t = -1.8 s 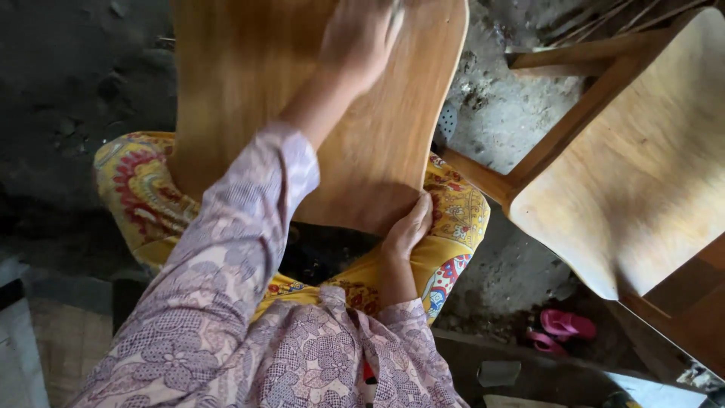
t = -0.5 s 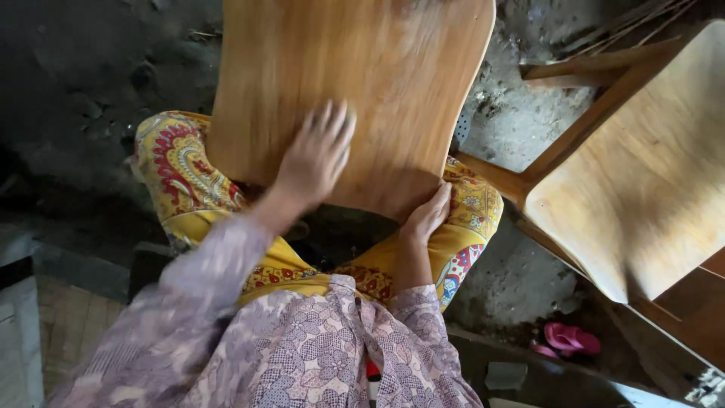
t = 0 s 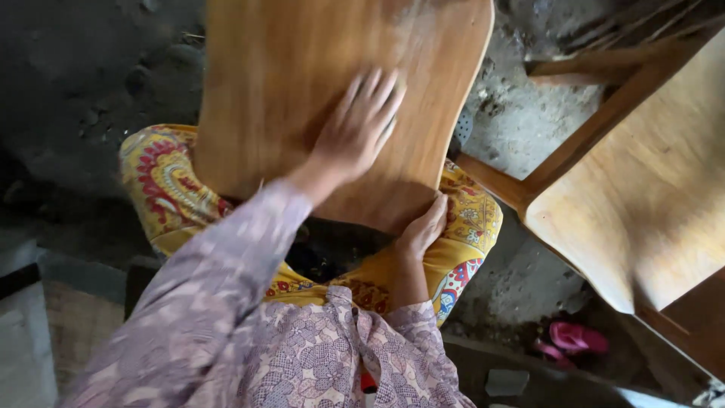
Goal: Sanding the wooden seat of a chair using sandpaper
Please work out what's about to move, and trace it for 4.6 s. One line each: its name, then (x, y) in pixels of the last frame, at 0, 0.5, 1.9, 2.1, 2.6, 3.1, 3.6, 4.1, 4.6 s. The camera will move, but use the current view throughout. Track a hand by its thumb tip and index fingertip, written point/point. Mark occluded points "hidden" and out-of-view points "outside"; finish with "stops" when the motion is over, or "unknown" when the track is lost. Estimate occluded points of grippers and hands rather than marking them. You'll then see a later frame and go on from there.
grey folded sandpaper pad: (381, 104) (416, 41) (338, 103) (304, 208) (348, 21) (321, 129) (298, 219) (326, 249) (296, 241)
left hand: (394, 119)/(402, 91) (424, 37)/(422, 31) (351, 118)/(351, 81) (322, 224)/(326, 195) (350, 53)/(357, 17) unknown
right hand: (440, 197)/(434, 189) (440, 205)/(419, 201) (440, 197)/(429, 192) (439, 194)/(439, 186) (442, 200)/(436, 193) (442, 192)/(439, 186) (438, 191)/(447, 181) (373, 242)/(353, 223) (302, 234)/(301, 234)

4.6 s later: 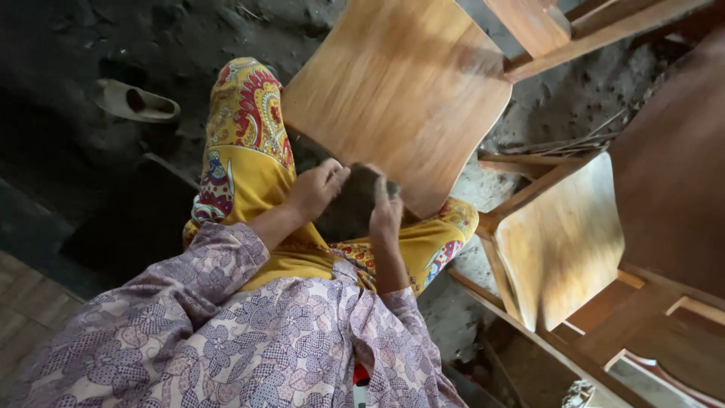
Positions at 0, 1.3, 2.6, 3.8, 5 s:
grey folded sandpaper pad: (360, 184) (464, 75) (407, 127) (420, 101) (397, 129)
left hand: (347, 170)/(340, 175) (319, 77)/(312, 44) (316, 51)/(303, 70) (317, 57)/(302, 75) (319, 56)/(304, 76)
right hand: (380, 174)/(372, 177) (446, 79)/(458, 58) (395, 124)/(411, 106) (418, 97)/(430, 82) (387, 130)/(399, 106)

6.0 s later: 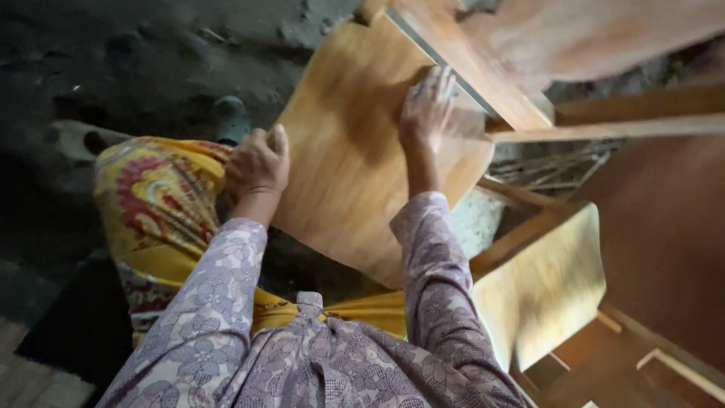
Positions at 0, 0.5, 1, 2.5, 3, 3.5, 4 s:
grey folded sandpaper pad: (431, 88) (359, 243) (385, 216) (319, 235) (328, 256) (406, 207) (402, 234)
left hand: (279, 129)/(266, 148) (284, 133)/(269, 137) (306, 244)/(310, 220) (301, 244)/(321, 226) (313, 264)/(334, 247) (398, 222)/(409, 207) (391, 250)/(407, 237)
right hand: (411, 92)/(436, 70) (336, 248)/(357, 222) (366, 221)/(382, 197) (390, 304)/(411, 302) (408, 266)/(408, 258) (403, 263)/(397, 256) (405, 262)/(403, 256)

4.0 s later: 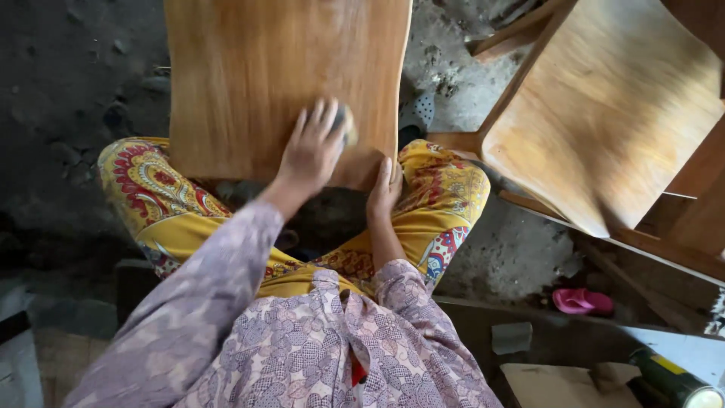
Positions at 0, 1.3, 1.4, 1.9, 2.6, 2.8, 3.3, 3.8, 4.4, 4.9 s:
grey folded sandpaper pad: (340, 122) (352, 182) (359, 175) (221, 125) (220, 123) (336, 144) (212, 99) (274, 86) (358, 107) (299, 137)
left hand: (341, 145)/(346, 122) (356, 198)/(366, 180) (362, 187)/(371, 171) (224, 134)/(219, 117) (239, 143)/(228, 115) (336, 162)/(346, 143) (216, 111)/(209, 88) (278, 104)/(272, 83) (354, 112)/(357, 102) (293, 148)/(289, 123)
right hand: (387, 159)/(389, 156) (398, 162)/(394, 158) (397, 162)/(394, 158) (399, 162)/(397, 158) (400, 162)/(401, 157) (402, 163)/(398, 157) (402, 167)/(396, 159) (401, 167)/(395, 159) (401, 166)/(396, 161) (400, 172)/(392, 166)

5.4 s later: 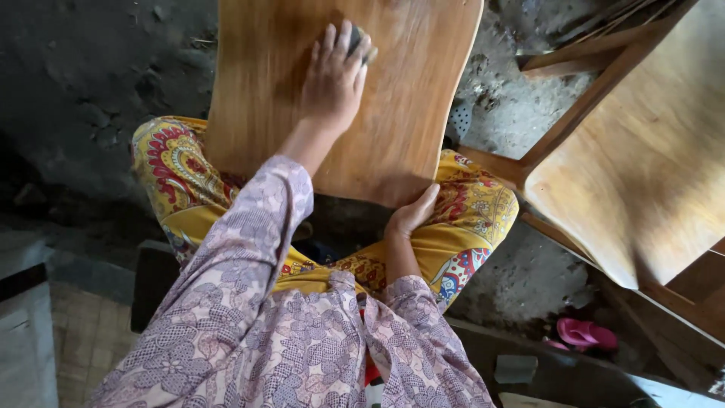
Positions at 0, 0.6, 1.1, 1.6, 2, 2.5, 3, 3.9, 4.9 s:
grey folded sandpaper pad: (358, 45) (398, 68) (424, 164) (410, 146) (397, 101) (339, 167) (330, 34) (312, 27) (292, 86)
left hand: (362, 73)/(367, 42) (396, 93)/(404, 71) (418, 177)/(432, 165) (408, 164)/(422, 140) (386, 117)/(399, 88) (338, 181)/(348, 159) (332, 61)/(334, 37) (313, 47)/(311, 18) (297, 99)/(286, 62)

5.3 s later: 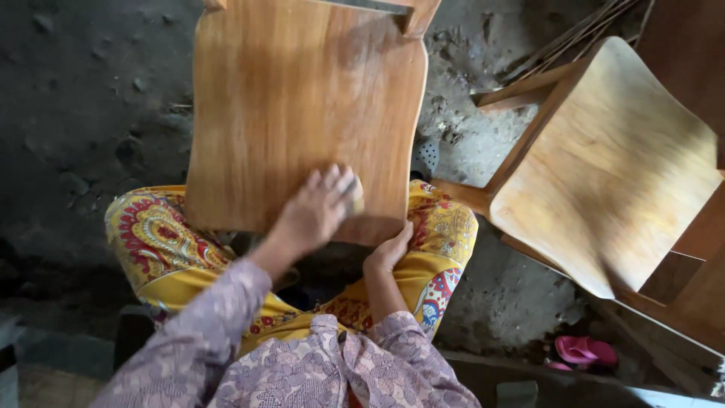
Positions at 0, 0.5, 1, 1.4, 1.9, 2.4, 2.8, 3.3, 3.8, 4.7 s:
grey folded sandpaper pad: (350, 194) (363, 138) (401, 83) (386, 177) (361, 37) (363, 222) (364, 46) (400, 199) hidden hidden
left hand: (343, 206)/(348, 185) (351, 135)/(351, 113) (399, 104)/(410, 80) (385, 191)/(397, 165) (363, 59)/(369, 30) (353, 226)/(375, 212) (365, 70)/(370, 42) (392, 208)/(411, 189) (303, 43)/(301, 59) (323, 69)/(322, 61)
right hand: (412, 209)/(406, 213) (412, 207)/(403, 208) (410, 229)/(405, 217) (408, 226)/(401, 220) (408, 228)/(401, 222) (415, 221)/(409, 227) (411, 229)/(405, 221) (410, 220)/(402, 211) (406, 224)/(402, 216) (409, 209)/(403, 214)

